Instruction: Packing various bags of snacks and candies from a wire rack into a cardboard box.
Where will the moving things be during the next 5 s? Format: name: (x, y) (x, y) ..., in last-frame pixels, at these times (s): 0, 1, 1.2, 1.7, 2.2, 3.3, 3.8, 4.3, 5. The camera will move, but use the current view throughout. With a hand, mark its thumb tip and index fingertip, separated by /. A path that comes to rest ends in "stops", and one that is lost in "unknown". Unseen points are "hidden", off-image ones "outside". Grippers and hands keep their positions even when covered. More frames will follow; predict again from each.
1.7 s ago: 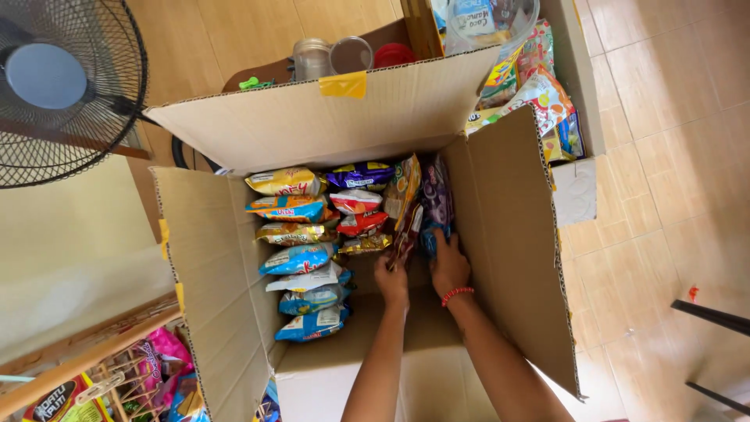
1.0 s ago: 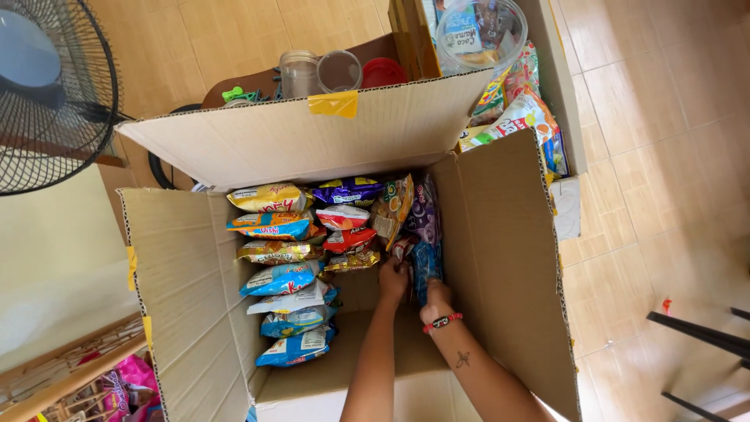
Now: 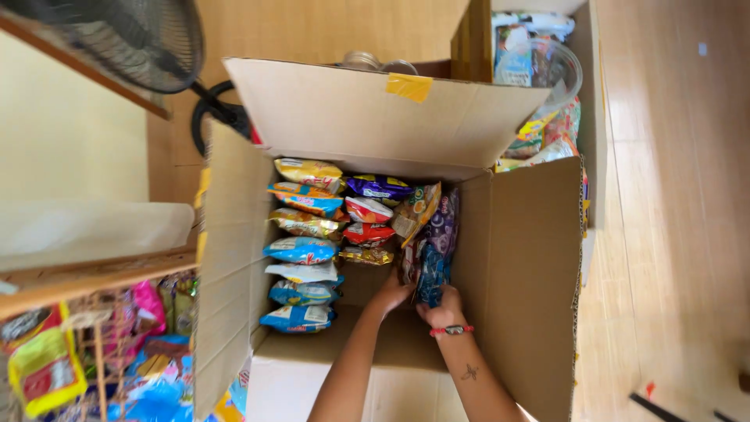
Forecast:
blue Dragon Sid snack pack: hidden hidden hidden hidden hidden hidden outside outside (404, 314)
orange and green O-Puff bag: hidden hidden hidden hidden hidden hidden outside (405, 400) (439, 293)
right hand: (439, 287)/(430, 285) outside unknown

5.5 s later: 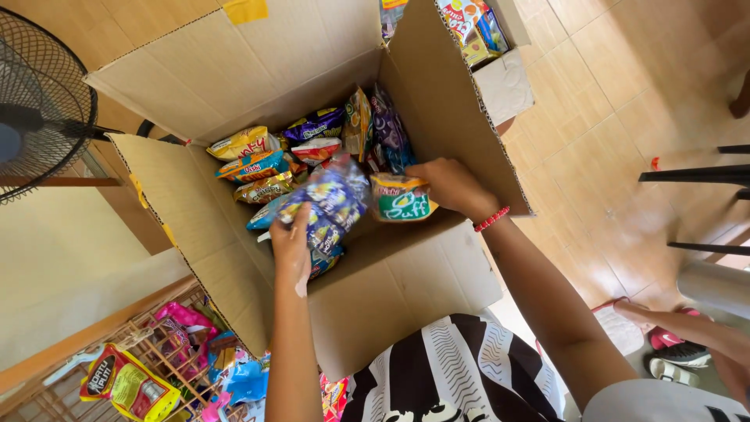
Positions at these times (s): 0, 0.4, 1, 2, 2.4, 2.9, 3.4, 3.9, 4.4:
blue Dragon Sid snack pack: (328, 204) (341, 206) (364, 187) (360, 187) (359, 188) (359, 188) hidden hidden hidden
orange and green O-Puff bag: (403, 198) (405, 215) (389, 223) (413, 230) (389, 226) (386, 230) hidden hidden hidden
left hand: (314, 207)/(311, 204) (342, 206)/(335, 206) (362, 207)/(357, 190) (363, 225)/(359, 205) (374, 218)/(384, 216) (361, 221)/(357, 215) (320, 365)/(319, 331) outside outside
right hand: (417, 192)/(408, 178) (415, 202)/(411, 204) (401, 216)/(390, 210) (371, 181)/(380, 168) (386, 196)/(390, 190) (385, 207)/(385, 199) (312, 396)/(282, 378) outside outside

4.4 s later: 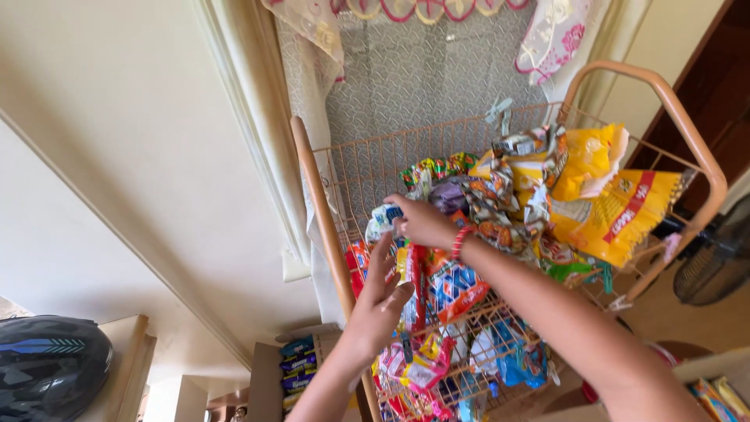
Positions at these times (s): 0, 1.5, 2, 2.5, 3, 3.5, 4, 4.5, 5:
white and green Maxx candy bag: (389, 218) (425, 227) (462, 255) (443, 266) (400, 256) (385, 259) (383, 266) (423, 266) (522, 336)
orange Maxx candy bag: (455, 281) (466, 276) (464, 268) (461, 259) (459, 250) stops
purple O-Puff bag: (448, 193) (448, 193) (448, 193) (448, 193) (436, 188) (433, 184) (447, 134) (460, 223) (407, 238)
left hand: (408, 284)/(390, 234) (399, 220)/(410, 217) (426, 232)/(431, 224) (400, 239)/(393, 234) (378, 245)/(401, 232) (358, 242)/(392, 231) (357, 249)/(396, 243) (370, 246)/(397, 232) (504, 314)/(501, 313)
right hand: (395, 224)/(383, 206) (499, 233)/(502, 238) (526, 198)/(517, 208) (513, 188)/(507, 191) (445, 192)/(449, 186) (443, 178)/(445, 175) (520, 84)/(521, 89) (463, 182)/(459, 177) (592, 354)/(597, 365)

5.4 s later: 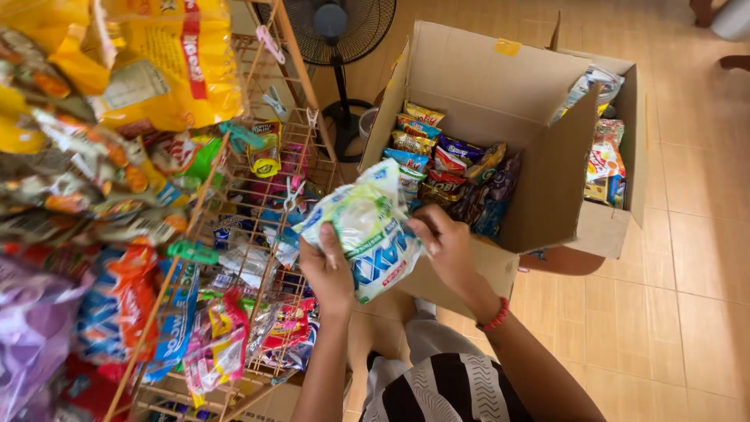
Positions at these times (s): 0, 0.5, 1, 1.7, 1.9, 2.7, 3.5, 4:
orange and green O-Puff bag: hidden (470, 223) (470, 223) (472, 231) (472, 226) (474, 206) (470, 205) (478, 204)
white and green Maxx candy bag: (366, 232) (454, 146) (472, 178) (451, 191) (452, 208) (473, 212) (476, 218) (486, 193)
left hand: (321, 230)/(329, 229) (454, 141)/(444, 125) (429, 210)/(432, 200) (447, 244)/(447, 248) (448, 244)/(449, 247) (450, 223)/(456, 224) (453, 232)/(449, 231) (460, 228)/(457, 228)
right hand: (410, 224)/(415, 226) (457, 155)/(464, 131) (480, 181)/(490, 172) (459, 199)/(459, 183) (474, 220)/(461, 202) (485, 219)/(480, 206) (490, 228)/(484, 213) (496, 204)/(497, 192)

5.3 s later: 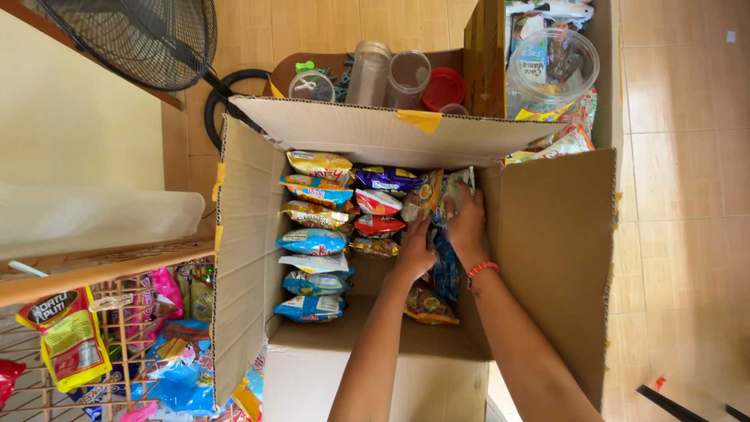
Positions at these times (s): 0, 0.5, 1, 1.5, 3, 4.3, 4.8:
white and green Maxx candy bag: (455, 191) (447, 204) (471, 197) (475, 191) hidden hidden hidden
left hand: (431, 250)/(428, 214) (437, 252)/(421, 208) (439, 248)/(434, 209) (480, 239)/(469, 198) unknown
right hand: (448, 200)/(456, 180) (456, 208)/(473, 182) (483, 208)/(482, 183) (471, 225)/(478, 194) outside unknown

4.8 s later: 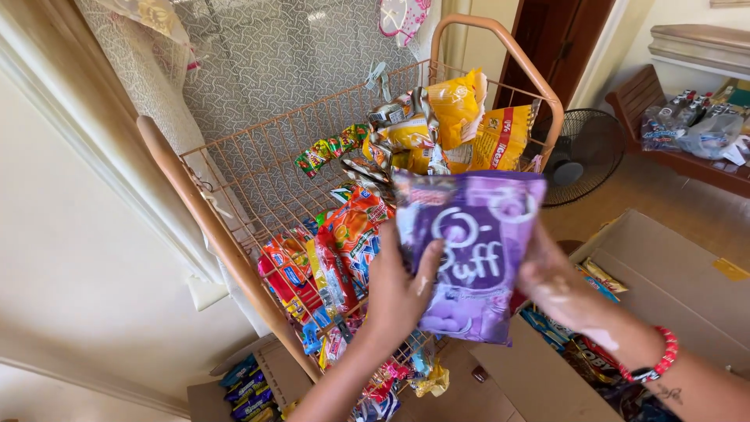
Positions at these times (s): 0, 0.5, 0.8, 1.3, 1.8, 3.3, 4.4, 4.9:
orange Maxx candy bag: (360, 232) (370, 232) (385, 242) (437, 187) (599, 297) (615, 335) (671, 338) (650, 351)
purple O-Puff bag: (466, 254) (524, 259) (543, 265) (565, 247) outside (697, 345) (730, 315) (730, 315)
left hand: (434, 237)/(403, 219) (404, 252)/(408, 226) (387, 229)/(398, 225) (430, 137)/(419, 140) (598, 265)/(590, 271) (621, 318)/(619, 318) (645, 304)/(639, 315) (627, 321)/(630, 340)
right hand: (519, 256)/(501, 212) (540, 262)/(528, 241) (554, 276)/(544, 253) (573, 252)/(568, 224) outside (697, 353)/(721, 367) (722, 352)/(708, 358) (712, 359)/(691, 374)

